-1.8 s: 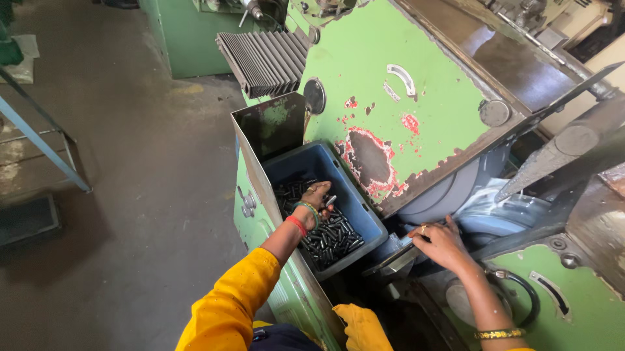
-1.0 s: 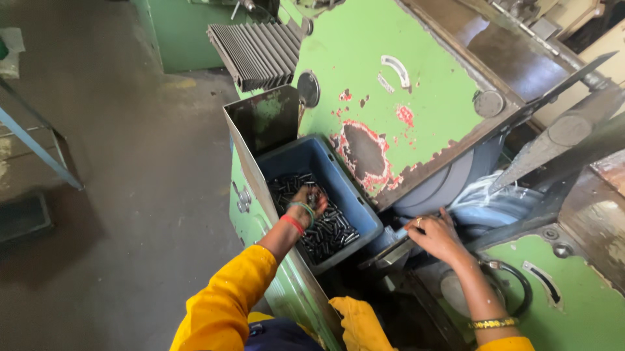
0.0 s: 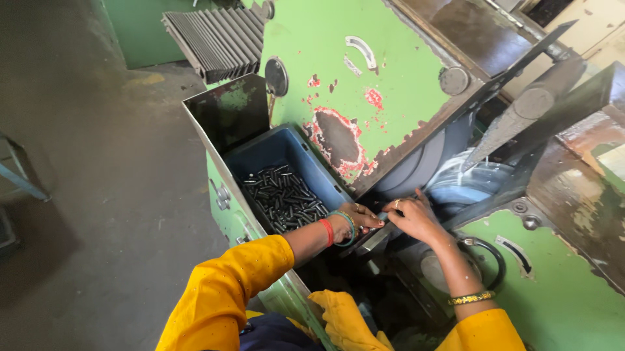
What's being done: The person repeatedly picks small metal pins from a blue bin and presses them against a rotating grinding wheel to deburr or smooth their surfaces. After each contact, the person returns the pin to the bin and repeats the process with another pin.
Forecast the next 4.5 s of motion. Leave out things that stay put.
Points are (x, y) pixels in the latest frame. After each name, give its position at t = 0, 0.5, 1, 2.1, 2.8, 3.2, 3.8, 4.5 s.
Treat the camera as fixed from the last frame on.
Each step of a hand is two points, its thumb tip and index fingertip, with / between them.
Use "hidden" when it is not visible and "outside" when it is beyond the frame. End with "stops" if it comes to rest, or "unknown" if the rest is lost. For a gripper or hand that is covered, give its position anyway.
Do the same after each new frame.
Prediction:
handful of metal pins: (365, 226) (346, 213) (333, 218) (340, 214) (349, 223) (361, 223) (349, 224) (355, 220)
left hand: (384, 223)/(377, 222) (350, 201)/(359, 205) (348, 199)/(351, 202) (344, 205)/(350, 202) (359, 215)/(364, 215) (377, 224)/(376, 222) (354, 214)/(362, 210) (357, 193)/(368, 205)
right hand: (390, 212)/(387, 211) (379, 222)/(383, 216) (384, 217)/(383, 214) (376, 224)/(381, 218) (384, 217)/(383, 211) (388, 210)/(385, 208) (383, 217)/(382, 214) (374, 223)/(379, 216)

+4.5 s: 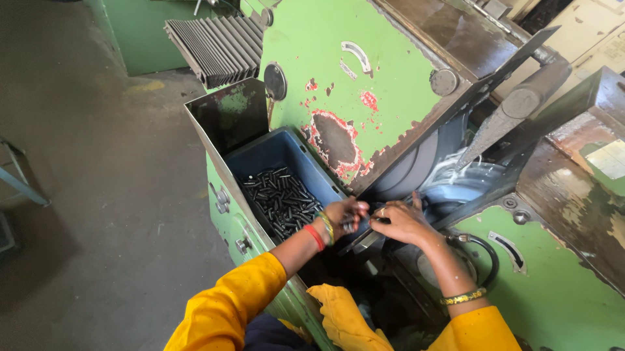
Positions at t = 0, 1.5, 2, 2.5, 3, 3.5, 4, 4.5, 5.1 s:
handful of metal pins: (353, 221) (351, 222) (358, 224) (366, 218) (356, 215) (323, 217) (353, 215) (359, 222) (368, 228)
left hand: (354, 195)/(366, 206) (364, 206)/(368, 210) (369, 216)/(369, 219) (383, 221)/(372, 212) (359, 190)/(371, 204) (323, 204)/(328, 205) (358, 218)/(361, 212) (363, 226)/(368, 220) (371, 235)/(374, 229)
right hand: (372, 225)/(377, 218) (370, 221)/(371, 209) (380, 216)/(380, 212) (388, 206)/(380, 205) (374, 225)/(378, 218) (380, 221)/(380, 218) (378, 223)/(377, 219) (379, 223)/(379, 219) (387, 214)/(380, 217)

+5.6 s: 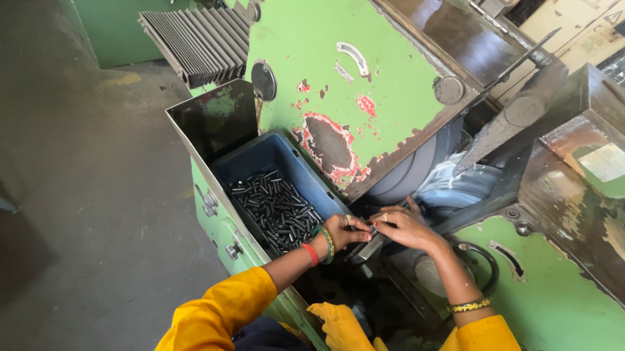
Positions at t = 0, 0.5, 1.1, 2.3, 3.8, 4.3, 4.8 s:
handful of metal pins: (360, 231) (367, 229) (361, 231) (333, 213) hidden hidden hidden
left hand: (370, 237)/(369, 232) (375, 234)/(375, 230) (361, 230)/(361, 226) (337, 215)/(341, 201) (296, 198)/(281, 185) (270, 197)/(260, 179) (267, 191)/(260, 172)
right hand: (377, 227)/(372, 223) (380, 226)/(375, 223) (376, 227)/(374, 222) (373, 227)/(374, 224) (374, 218)/(372, 216) (365, 223)/(366, 221) (363, 224)/(364, 223)

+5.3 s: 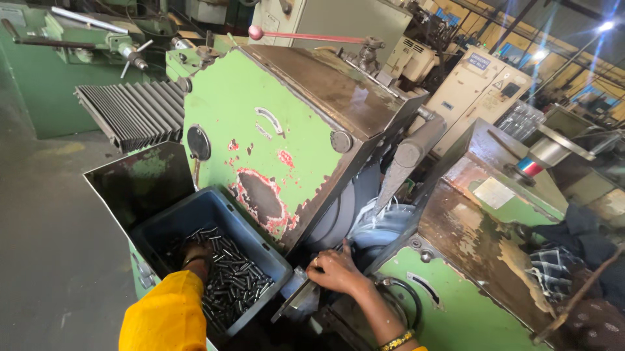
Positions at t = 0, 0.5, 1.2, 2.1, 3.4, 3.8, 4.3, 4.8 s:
handful of metal pins: hidden hidden (229, 252) (270, 281) (257, 274) (296, 279) (297, 279) (283, 285)
left hand: (217, 239)/(206, 232) (227, 255)/(219, 247) (233, 239)/(237, 233) (273, 266)/(282, 269) (261, 257)/(269, 261) (311, 283)/(311, 281) (300, 263)/(311, 268) (285, 271)/(296, 268)
right hand: (311, 274)/(313, 275) (310, 271)/(313, 270) (322, 268)/(323, 266) (326, 269)/(326, 270) (331, 279)/(329, 271) (332, 274)/(330, 269) (312, 282)/(311, 263) (323, 279)/(321, 273)

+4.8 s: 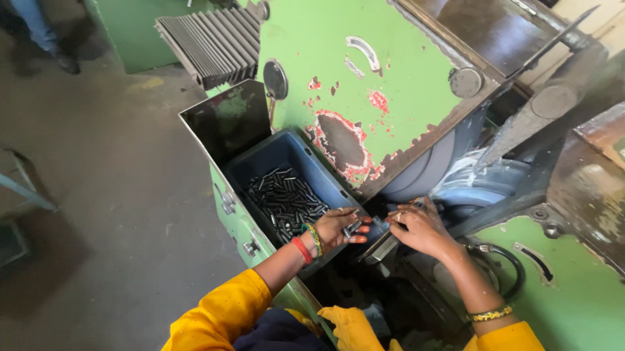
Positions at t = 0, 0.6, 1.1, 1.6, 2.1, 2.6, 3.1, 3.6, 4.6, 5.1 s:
handful of metal pins: (352, 228) (378, 235) (375, 237) (312, 214) (363, 237) (364, 232) (363, 238) (367, 234) (368, 229) hidden
left hand: (355, 215)/(365, 214) (378, 229)/(385, 235) (380, 239)/(383, 238) (313, 200)/(321, 200) (372, 244)/(371, 237) (361, 238)/(375, 225) (365, 243)/(368, 238) (362, 238)/(379, 231) (369, 229)/(376, 224) (313, 229)/(299, 205)
right hand: (392, 228)/(390, 221) (395, 228)/(394, 222) (383, 236)/(383, 222) (386, 239)/(383, 230) (389, 226)/(389, 221) (383, 237)/(384, 228) (391, 230)/(390, 226) (384, 240)/(386, 231) (375, 234)/(382, 220) (380, 219)/(382, 218)

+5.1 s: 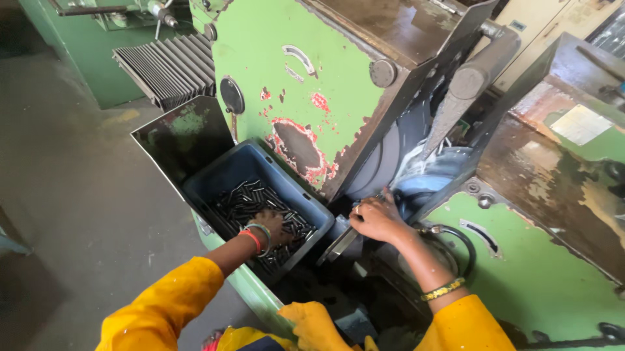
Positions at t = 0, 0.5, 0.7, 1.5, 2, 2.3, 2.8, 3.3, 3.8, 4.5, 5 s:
handful of metal pins: hidden hidden hidden hidden (261, 198) (294, 209) (352, 231) (357, 227) (303, 215) (357, 235) (323, 223)
left hand: (292, 240)/(277, 218) (291, 247)/(275, 211) (288, 245)/(276, 215) (276, 238)/(278, 228) (265, 185)/(269, 191) (293, 207)/(297, 213) (349, 237)/(349, 230) (359, 234)/(354, 232) (306, 205)/(321, 203) (362, 233)/(360, 236) (321, 209)/(332, 209)
right hand: (354, 220)/(357, 219) (350, 216)/(359, 219) (349, 217)/(356, 219) (351, 217)/(355, 218) (356, 216)/(359, 215) (360, 219)/(363, 219) (367, 220)/(365, 216) (368, 213)/(361, 212) (362, 234)/(359, 228) (374, 224)/(369, 222) (367, 234)/(367, 226)

